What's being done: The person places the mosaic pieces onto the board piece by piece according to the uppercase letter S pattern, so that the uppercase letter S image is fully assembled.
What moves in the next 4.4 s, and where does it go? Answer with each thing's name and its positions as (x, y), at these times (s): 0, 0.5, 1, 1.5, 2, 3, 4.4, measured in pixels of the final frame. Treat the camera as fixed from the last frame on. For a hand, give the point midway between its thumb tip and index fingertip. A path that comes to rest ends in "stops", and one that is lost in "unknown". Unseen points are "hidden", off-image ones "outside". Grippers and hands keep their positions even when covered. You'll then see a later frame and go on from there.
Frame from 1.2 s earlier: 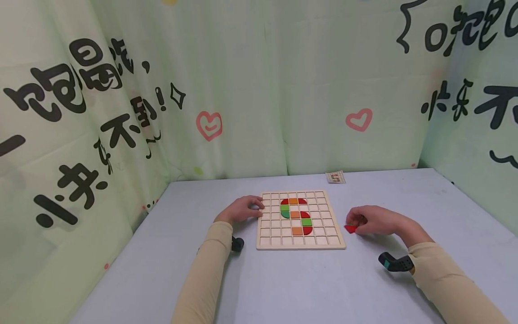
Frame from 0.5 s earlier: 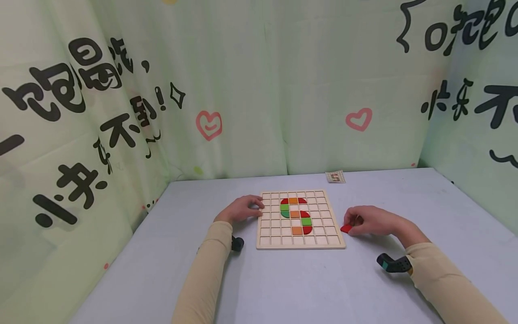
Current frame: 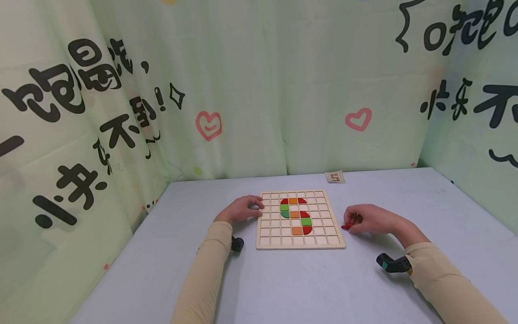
red quarter-circle mosaic piece: (346, 227) (347, 228) (358, 236) (354, 234) (349, 230) (291, 227) (285, 229)
right hand: (352, 226) (351, 229) (353, 225) (355, 233) (354, 229) (297, 228) (292, 229)

